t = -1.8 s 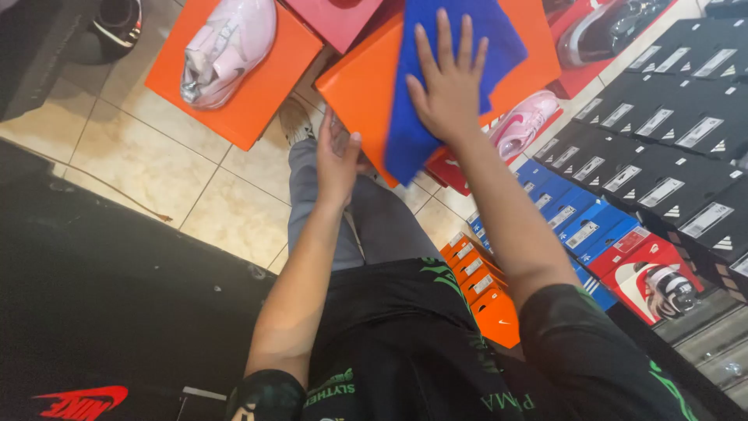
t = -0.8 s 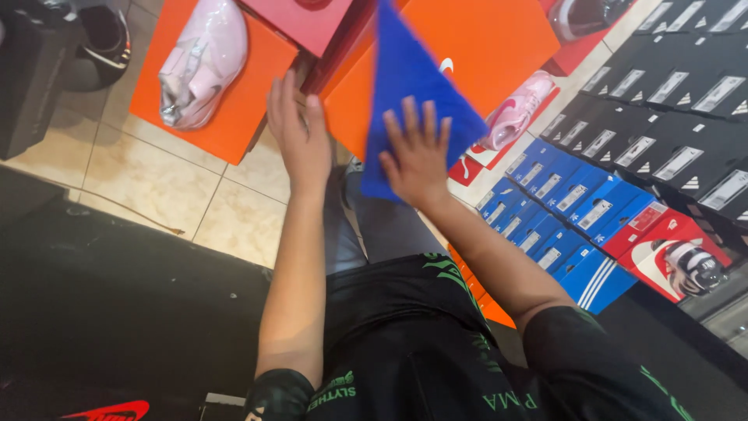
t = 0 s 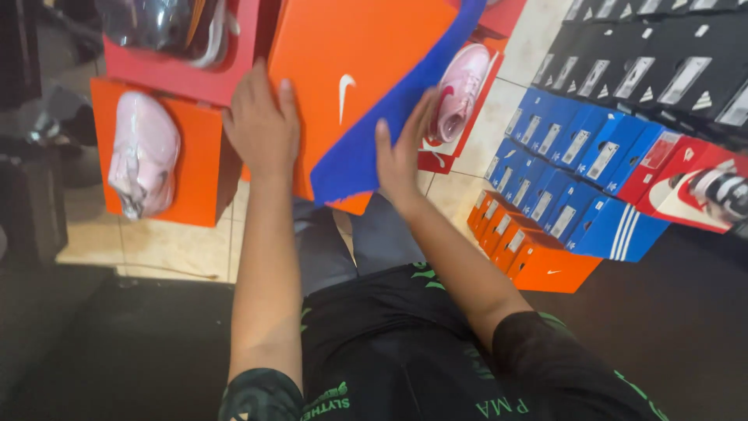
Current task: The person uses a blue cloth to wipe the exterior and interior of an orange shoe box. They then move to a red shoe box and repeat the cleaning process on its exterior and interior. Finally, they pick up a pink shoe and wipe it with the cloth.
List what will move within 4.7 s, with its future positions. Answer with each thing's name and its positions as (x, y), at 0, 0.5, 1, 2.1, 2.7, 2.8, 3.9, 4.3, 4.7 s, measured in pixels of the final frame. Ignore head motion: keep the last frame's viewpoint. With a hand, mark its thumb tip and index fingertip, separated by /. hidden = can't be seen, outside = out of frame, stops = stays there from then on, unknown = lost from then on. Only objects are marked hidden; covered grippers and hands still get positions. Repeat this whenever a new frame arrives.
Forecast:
blue cloth: (392, 129) (400, 81) (386, 116) (364, 145) (392, 80) (369, 138) (351, 177) (400, 63) (344, 203)
orange Nike shoe box: (356, 94) (359, 98) (363, 81) (357, 78) (359, 78) (360, 77) (367, 69) stops
left hand: (284, 82)/(258, 63) (295, 79)/(268, 68) (295, 73)/(272, 63) (293, 65)/(267, 59) (293, 66)/(267, 54) stops
right hand: (383, 122)/(430, 94) (447, 44)/(434, 34) (400, 90)/(435, 72) (391, 111)/(394, 103) (420, 37)/(422, 36) (389, 94)/(401, 91) (369, 151)/(379, 141) (419, 23)/(427, 22) (356, 182)/(369, 167)

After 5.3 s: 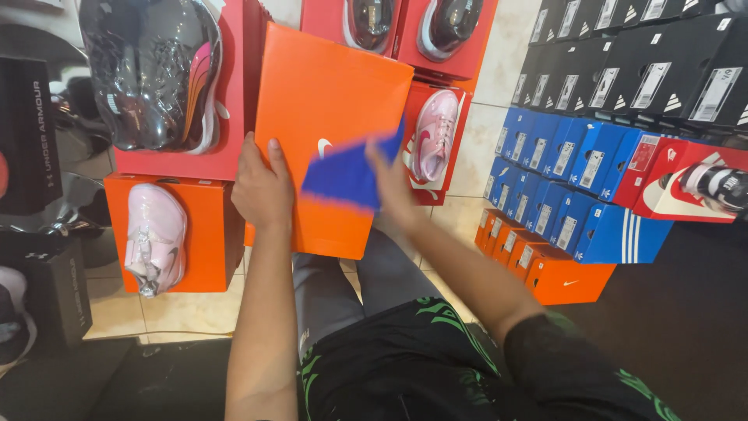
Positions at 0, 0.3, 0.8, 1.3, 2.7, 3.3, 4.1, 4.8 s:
blue cloth: (348, 173) (338, 245) (361, 137) (346, 202) (339, 250) (377, 107) (317, 102) (311, 121)
orange Nike shoe box: (330, 144) (331, 141) (328, 147) (333, 147) (327, 147) (312, 159) (282, 150) (282, 150)
left hand: (273, 141)/(251, 136) (273, 140)/(251, 135) (272, 144)/(250, 139) (275, 143)/(254, 137) (271, 145)/(250, 139) (272, 149)/(250, 139) (227, 179)/(208, 144) (167, 204)/(178, 162)
right hand: (368, 148)/(397, 131) (349, 224)/(363, 204) (371, 107)/(399, 92) (365, 169)/(394, 154) (355, 227)/(360, 213) (329, 112)/(353, 54) (275, 141)/(263, 82) (267, 172)/(257, 107)

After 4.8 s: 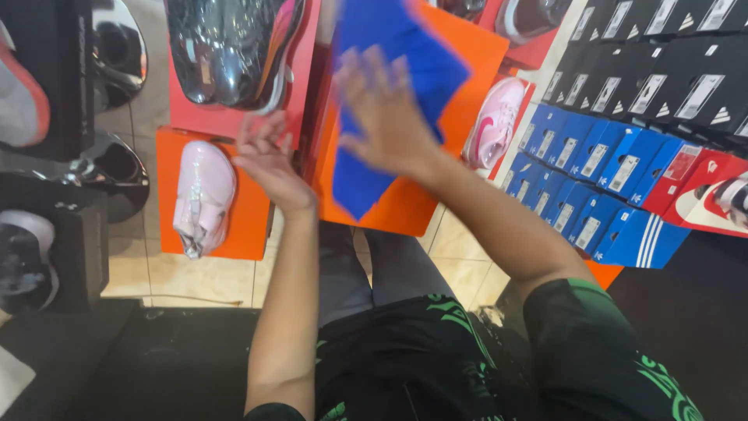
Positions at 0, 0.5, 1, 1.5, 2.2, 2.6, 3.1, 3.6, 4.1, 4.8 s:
blue cloth: (388, 94) (447, 114) (359, 152) (359, 143) (360, 183) (376, 63) (365, 139) (346, 172) (359, 81) (334, 185)
orange Nike shoe box: (403, 117) (403, 117) (403, 117) (407, 108) (427, 103) (425, 108) (429, 102) (419, 103) (408, 108) (410, 112)
left hand: (236, 160)/(247, 118) (247, 176)/(262, 143) (373, 234)/(365, 175) (373, 131)/(338, 99) (348, 152)/(332, 127) (374, 10)/outside (363, 89)/(343, 68) (342, 140)/(328, 115) (360, 39)/(346, 7) (341, 175)/(327, 144)
right hand: (332, 141)/(335, 71) (394, 160)/(409, 102) (364, 212)/(352, 175) (417, 98)/(432, 59) (419, 110)/(432, 65) (418, 110)/(424, 72) (420, 111)/(423, 75) (420, 109)/(428, 69) (410, 118)/(424, 72) (400, 119)/(423, 68)

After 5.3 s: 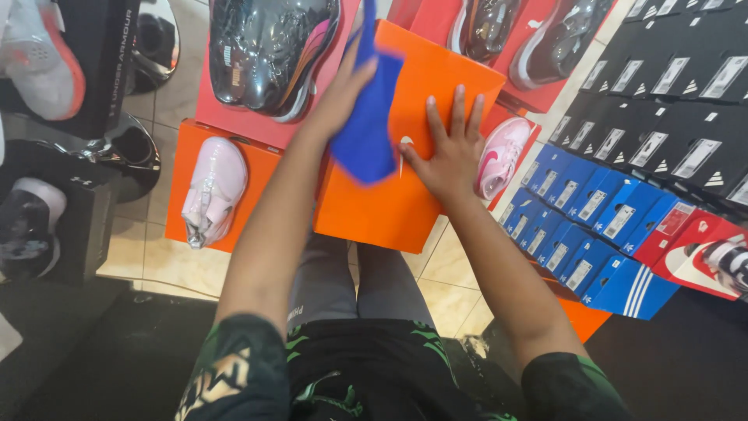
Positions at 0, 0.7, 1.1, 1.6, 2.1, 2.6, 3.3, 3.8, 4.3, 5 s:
blue cloth: (367, 115) (365, 107) (336, 174) (363, 135) (389, 76) (420, 77) (394, 69) (428, 81) (424, 47) (366, 69)
left hand: (376, 61)/(369, 25) (376, 46)/(366, 14) (348, 138)/(340, 97) (373, 86)/(357, 48) (448, 34)/(424, 46) (486, 48)/(451, 48) (449, 29)/(414, 33) (482, 48)/(445, 51) (495, 52)/(474, 58) (417, 98)/(425, 63)

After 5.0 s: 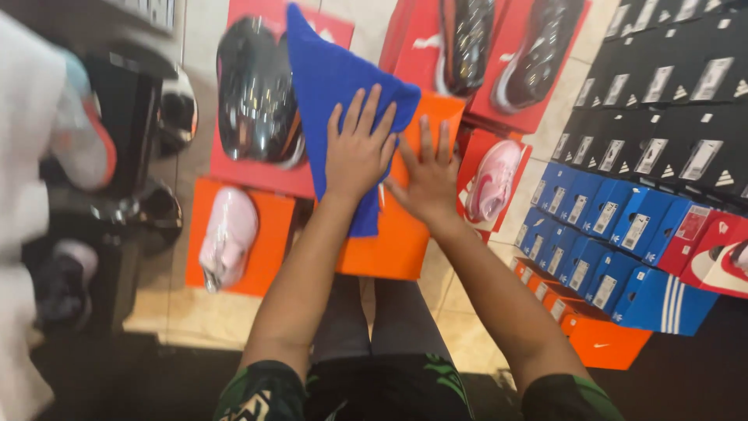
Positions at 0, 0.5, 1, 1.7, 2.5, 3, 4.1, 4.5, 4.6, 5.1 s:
blue cloth: (345, 117) (328, 262) (417, 264) (310, 255) (528, 178) (565, 205) (521, 203) (556, 205) (559, 201) (505, 210)
orange Nike shoe box: (392, 185) (375, 181) (384, 185) (392, 189) (470, 199) (486, 195) (493, 218) (478, 218) stops
left hand: (394, 135)/(396, 105) (321, 259)/(292, 260) (378, 276)/(367, 259) (286, 259)/(303, 259) (551, 202)/(569, 173) (594, 243)/(611, 215) (549, 246)/(560, 216) (590, 225)/(602, 196) (591, 213)/(602, 185) (534, 239)/(545, 211)
right hand: (384, 178)/(398, 137) (374, 176)/(389, 137) (384, 182)/(397, 143) (397, 181)/(415, 139) (546, 296)/(554, 249) (564, 290)/(564, 246) (588, 285)/(575, 238) (602, 321)/(588, 273) (606, 323)/(591, 274) (591, 289)/(573, 238)

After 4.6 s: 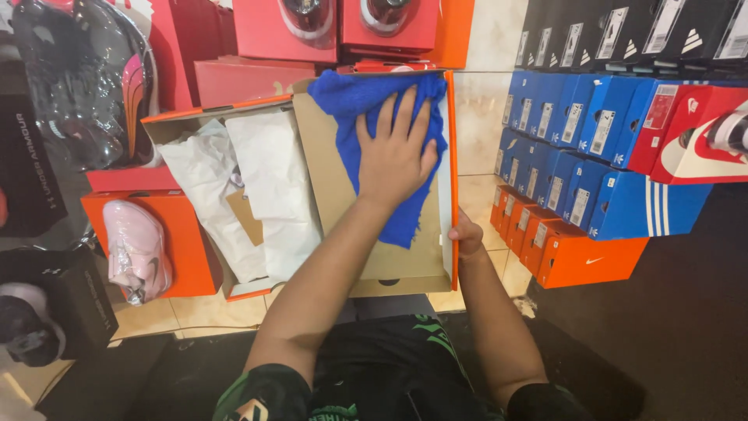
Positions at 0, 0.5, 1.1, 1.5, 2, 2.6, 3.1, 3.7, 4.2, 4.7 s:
blue cloth: (386, 140) (323, 171) (358, 225) (214, 370) (169, 364) (185, 285) (279, 280) (518, 291) (695, 220) (622, 221)
orange Nike shoe box: (316, 185) (304, 188) (312, 186) (236, 254) (248, 219) (229, 211) (413, 204) (665, 225) (690, 290) (679, 276)
left hand: (431, 144)/(430, 104) (374, 195)/(374, 157) (371, 270)/(381, 257) (239, 385)/(232, 367) (200, 324)/(193, 305) (219, 256)/(218, 239) (314, 265)/(305, 238) (612, 303)/(582, 240) outside/(730, 202) (680, 238)/(645, 204)
right hand: (488, 268)/(471, 212) (451, 236)/(432, 178) (438, 245)/(422, 182) (276, 328)/(317, 242) (240, 290)/(240, 254) (296, 252)/(318, 223) (414, 282)/(425, 257) (595, 293)/(569, 263) (644, 341)/(654, 317) (738, 334)/(723, 301)

